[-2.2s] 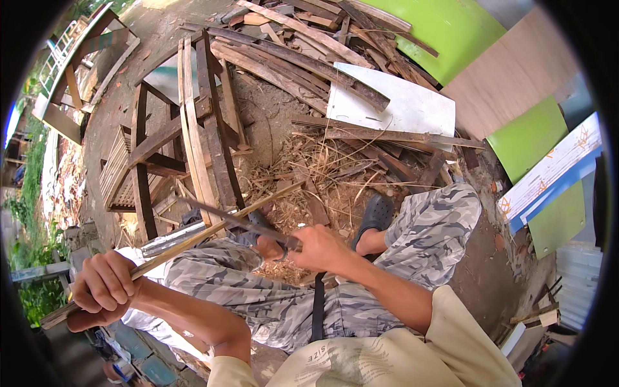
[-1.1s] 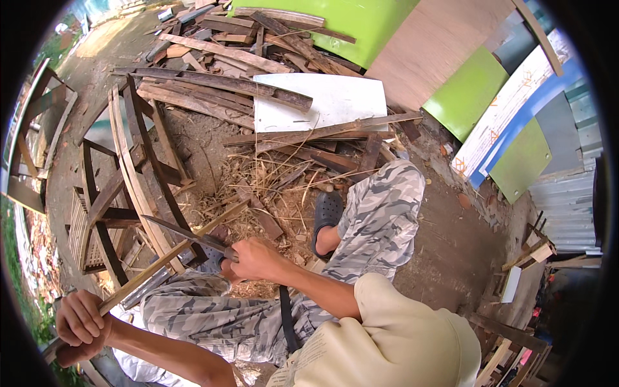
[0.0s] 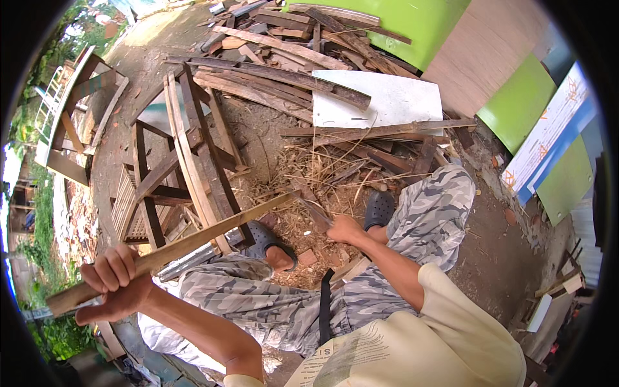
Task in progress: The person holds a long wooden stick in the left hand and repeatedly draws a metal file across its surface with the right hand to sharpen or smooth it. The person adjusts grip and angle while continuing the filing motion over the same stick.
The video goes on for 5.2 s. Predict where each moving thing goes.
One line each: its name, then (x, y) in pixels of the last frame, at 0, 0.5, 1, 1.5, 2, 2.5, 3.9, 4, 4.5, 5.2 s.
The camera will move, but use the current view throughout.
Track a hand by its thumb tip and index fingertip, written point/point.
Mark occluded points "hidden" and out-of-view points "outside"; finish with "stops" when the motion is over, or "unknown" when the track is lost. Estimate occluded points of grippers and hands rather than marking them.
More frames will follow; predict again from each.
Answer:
long thin wooden stick: (184, 246) (154, 229) (168, 230) (188, 243) (190, 242) (193, 236) (193, 240) stops
long metal file with wooden handle: (315, 212) (318, 198) (312, 210) (276, 216) (262, 218) (271, 206) (253, 216) (248, 218) (265, 212) (278, 208)
left hand: (79, 319)/(104, 291) (65, 264)/(76, 226) (86, 288)/(104, 240) (113, 311)/(137, 268) (107, 312)/(134, 279) (104, 311)/(130, 279) (104, 309)/(127, 279) (103, 309)/(128, 278) (104, 320)/(128, 287) (97, 313)/(123, 281)
right hand: (333, 234)/(338, 233) (329, 220)/(333, 216) (323, 239)/(330, 235) (300, 257)/(308, 251) (303, 246)/(307, 244) (298, 240)/(304, 238) (294, 239)/(298, 237) (291, 242)/(295, 238) (302, 242)/(306, 238) (305, 236)/(310, 233)

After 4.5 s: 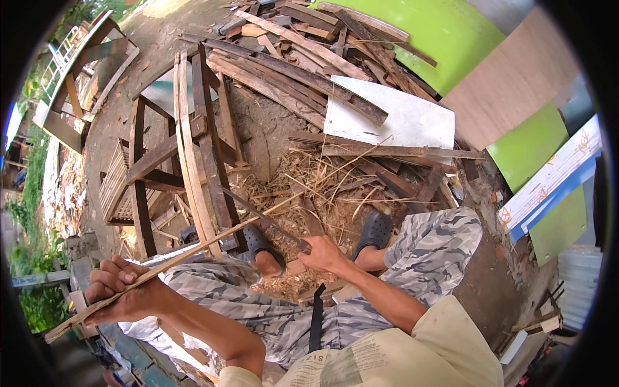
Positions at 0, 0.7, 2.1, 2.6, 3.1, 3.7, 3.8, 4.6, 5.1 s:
long thin wooden stick: (186, 253) (185, 250) (187, 251) (182, 250) (166, 243) (199, 117) (243, 86) (363, 92) (389, 149)
long metal file with wooden handle: (265, 219) (279, 215) (323, 217) (257, 228) (324, 220) (309, 141) (324, 133) (389, 114) (448, 122)
left hand: (87, 331)/(113, 296) (80, 325)/(108, 289) (82, 321)/(107, 287) (83, 319)/(109, 275) (71, 298)/(97, 261) (101, 45)/(157, 43) (141, 8)/(205, 13) (300, 191)/(293, 169) (296, 241)/(283, 234)
right hand: (299, 256)/(304, 251) (303, 249)/(307, 245) (336, 238)/(341, 238) (292, 263)/(297, 257) (330, 246)/(333, 250) (302, 214)/(314, 203) (308, 214)/(322, 205) (327, 169)/(350, 168) (406, 129)/(404, 130)

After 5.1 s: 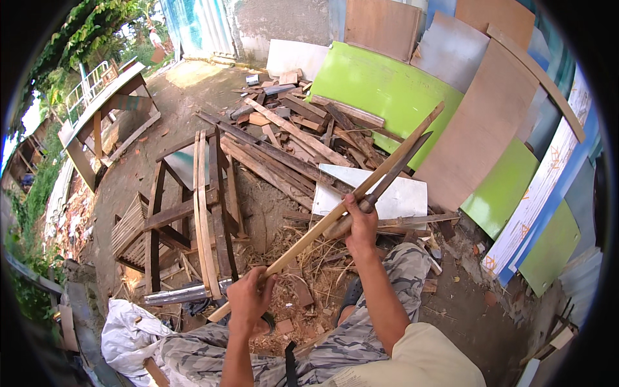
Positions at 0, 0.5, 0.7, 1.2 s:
long thin wooden stick: (339, 211) (302, 238) (294, 236) (276, 233)
long metal file with wooden handle: (383, 186) (321, 228) (305, 238) (304, 219)
left hand: (274, 277)/(266, 272) (262, 295)/(252, 281) (282, 289)/(275, 279) (268, 286)/(269, 274)
right hand: (350, 196)/(352, 198) (294, 244)/(296, 241) (278, 262)/(284, 259) (315, 254)/(331, 258)

